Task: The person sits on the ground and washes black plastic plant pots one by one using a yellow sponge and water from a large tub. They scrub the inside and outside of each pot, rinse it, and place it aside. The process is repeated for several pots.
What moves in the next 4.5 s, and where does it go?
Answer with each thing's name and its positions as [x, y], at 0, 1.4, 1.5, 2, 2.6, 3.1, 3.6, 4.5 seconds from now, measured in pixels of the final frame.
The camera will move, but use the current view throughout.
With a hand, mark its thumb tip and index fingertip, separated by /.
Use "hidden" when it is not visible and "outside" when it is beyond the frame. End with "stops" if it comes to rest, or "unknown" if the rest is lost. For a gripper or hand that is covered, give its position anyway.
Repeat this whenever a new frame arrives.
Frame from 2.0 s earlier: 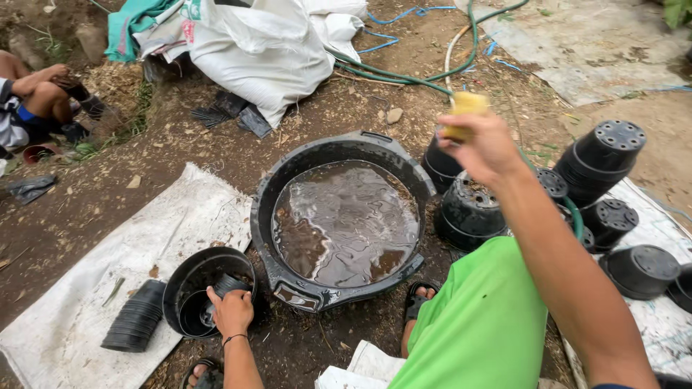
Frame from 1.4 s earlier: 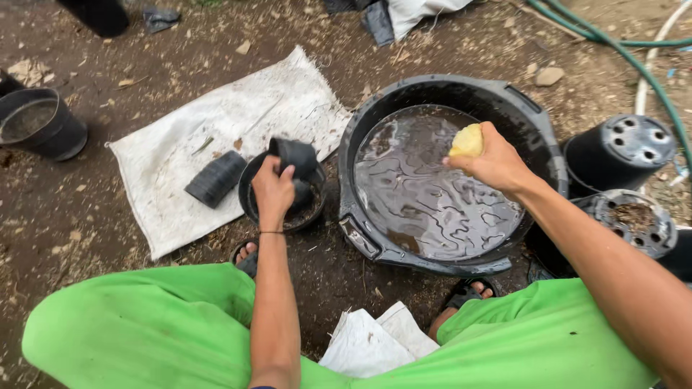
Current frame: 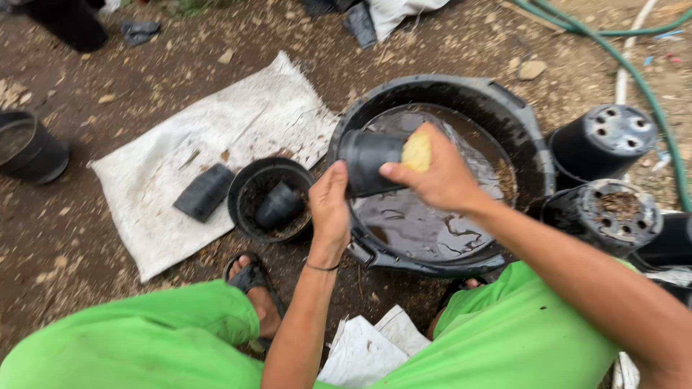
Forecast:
yellow sponge: [416, 152] [410, 176] [414, 177] [502, 137] [446, 200] [545, 166] [519, 153] [533, 130]
small black plastic pot: [373, 162] [375, 182] [378, 184] [452, 140] [413, 184] [494, 173] [477, 162] [372, 191]
small black plastic pot: hidden hidden hidden hidden hidden [263, 189] [282, 212] [282, 212]
left hand: [337, 165]/[358, 163] [338, 163]/[363, 163] [337, 164]/[364, 162] [352, 176]/[364, 170] [365, 169]/[367, 183] [261, 183]/[261, 186] [376, 175]/[363, 154] [388, 203]/[386, 202]
right hand: [384, 168]/[405, 151] [374, 193]/[410, 162] [378, 195]/[413, 165] [465, 126]/[473, 131] [408, 222]/[426, 167] [490, 190]/[522, 152] [501, 136]/[489, 148] [500, 140]/[531, 112]

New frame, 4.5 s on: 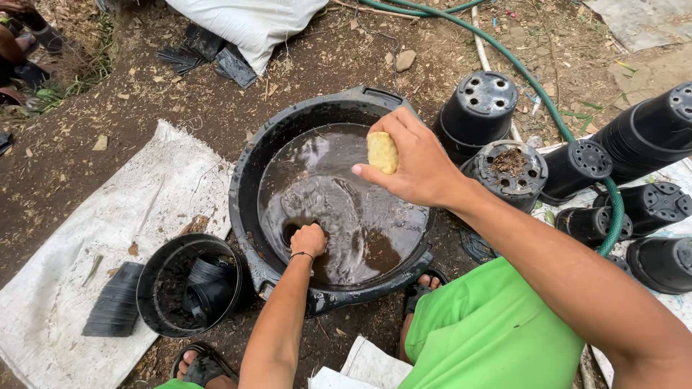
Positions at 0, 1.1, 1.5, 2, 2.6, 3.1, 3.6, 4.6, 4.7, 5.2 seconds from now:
yellow sponge: [382, 152] [380, 162] [381, 162] [379, 153] [374, 161] [336, 192] [358, 203] [313, 221] [304, 234] [321, 225]
small black plastic pot: [296, 230] hidden hidden hidden [338, 237] [321, 223] [298, 227] [301, 227] [303, 226] [310, 232]
left hand: [317, 235]/[316, 233] [332, 263]/[329, 257] [333, 267]/[326, 262] [331, 272]/[327, 263] [324, 224]/[328, 222] [286, 231]/[297, 202] [271, 219]/[304, 217] [270, 223]/[299, 214] [273, 221]/[304, 213] [289, 221]/[308, 220]
right hand: [356, 172]/[374, 136] [362, 184]/[372, 146] [365, 184]/[375, 148] [366, 175]/[376, 146] [356, 186]/[370, 155] [324, 215]/[336, 195] [351, 216]/[369, 200] [311, 226]/[310, 213] [308, 236]/[308, 221] [314, 245]/[316, 248]

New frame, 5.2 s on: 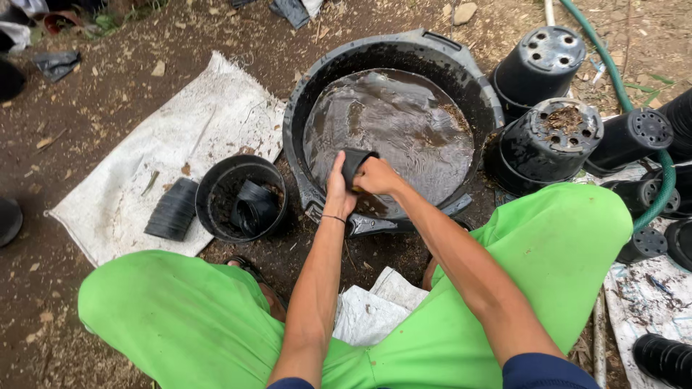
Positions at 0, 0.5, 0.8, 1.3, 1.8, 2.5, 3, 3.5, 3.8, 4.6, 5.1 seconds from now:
yellow sponge: [369, 161] [385, 156] [393, 153] [415, 166] [402, 168] [448, 163] [523, 154] outside outside [546, 225] [398, 110]
small black plastic pot: [357, 168] [357, 160] [367, 169] [377, 176] [380, 179] [418, 152] [518, 112] outside outside hidden hidden
small black plastic pot: [252, 214] [252, 214] [252, 214] [252, 214] [252, 214] [252, 214] [252, 214] hidden hidden hidden [241, 196]
left hand: [339, 153]/[356, 156] [379, 169]/[343, 145] [383, 181]/[357, 154] [386, 168]/[364, 162] [362, 152]/[370, 156] [362, 153]/[368, 159] [362, 166]/[364, 163] [354, 161]/[356, 155] [361, 166]/[363, 160] [275, 162]/[272, 155] [254, 201]/[240, 200]
right hand: [358, 181]/[360, 185] [414, 185]/[425, 185] [392, 160]/[393, 155] [416, 157]/[417, 157] [384, 174]/[396, 159] [432, 151]/[441, 144] [532, 128]/[550, 127] outside outside [666, 124]/[646, 126] [382, 124]/[387, 113]

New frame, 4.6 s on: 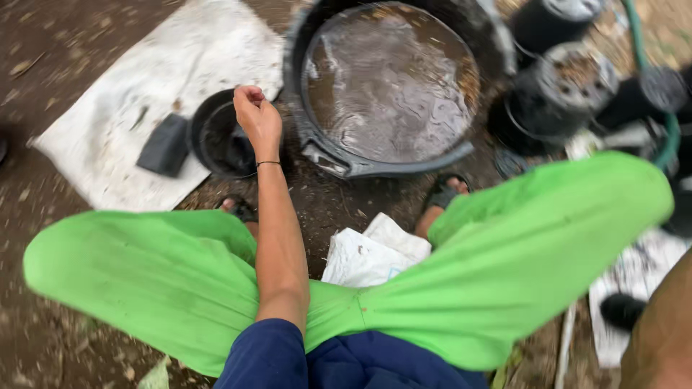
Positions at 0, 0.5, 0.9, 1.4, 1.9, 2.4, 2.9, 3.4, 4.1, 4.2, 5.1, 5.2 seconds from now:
yellow sponge: [548, 179] [398, 39] [374, 31] [389, 39] [420, 42] [436, 51] [421, 60] [422, 52] [424, 55] [421, 61] [395, 48] [399, 39]
small black plastic pot: hidden [226, 139] [292, 82] [339, 115] hidden hidden hidden [377, 93] [367, 77] [358, 94] [373, 72] [369, 64]
left hand: [262, 102]/[258, 95] [242, 147]/[227, 145] [286, 94]/[280, 90] [347, 139]/[349, 120] [344, 146]/[340, 140] [359, 153]/[350, 145] [358, 156]/[355, 150] [366, 118]/[369, 117] [368, 96]/[356, 84] [354, 91]/[355, 89] [340, 78]/[351, 80] [336, 68]/[344, 60]
right hand: outside/[680, 69] [379, 56]/[385, 44] [358, 54]/[367, 33] [379, 57]/[380, 29] [408, 64]/[411, 38] [424, 73]/[427, 47] [412, 85]/[414, 55] [413, 74]/[415, 47] [415, 78]/[417, 51] [417, 80]/[417, 55] [384, 73]/[385, 35] [384, 59]/[388, 40]

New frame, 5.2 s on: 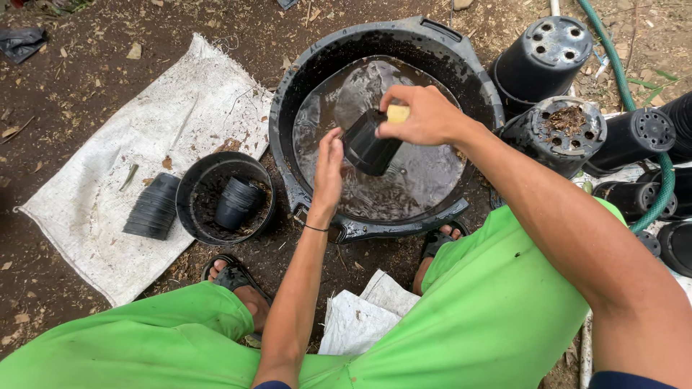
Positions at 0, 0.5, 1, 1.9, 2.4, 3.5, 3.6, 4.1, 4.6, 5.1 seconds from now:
yellow sponge: [398, 113] [446, 112] [447, 90] [523, 75] outside hidden hidden [389, 142] [382, 144] [345, 163]
small black plastic pot: [371, 143] [409, 133] [422, 111] [481, 82] outside hidden hidden hidden hidden hidden
stack of small black pots: [237, 203] [237, 203] [237, 203] [237, 203] [237, 203] [237, 203] [237, 203] [235, 199] [223, 184] [295, 170]
left hand: [337, 138]/[345, 128] [377, 153]/[369, 127] [348, 149]/[342, 145] [397, 159]/[392, 140] [346, 169]/[346, 157] [215, 185]/[211, 172] [224, 192]/[227, 184] [259, 216]/[218, 196] [254, 200]/[209, 187] [322, 192]/[277, 153]
right hand: [385, 133]/[387, 113] [430, 81]/[406, 105] [424, 108]/[440, 74] [482, 93]/[521, 46] outside [579, 147]/[593, 135] [524, 125]/[539, 110] [369, 157]/[368, 126] [363, 159]/[368, 147] [331, 185]/[326, 163]

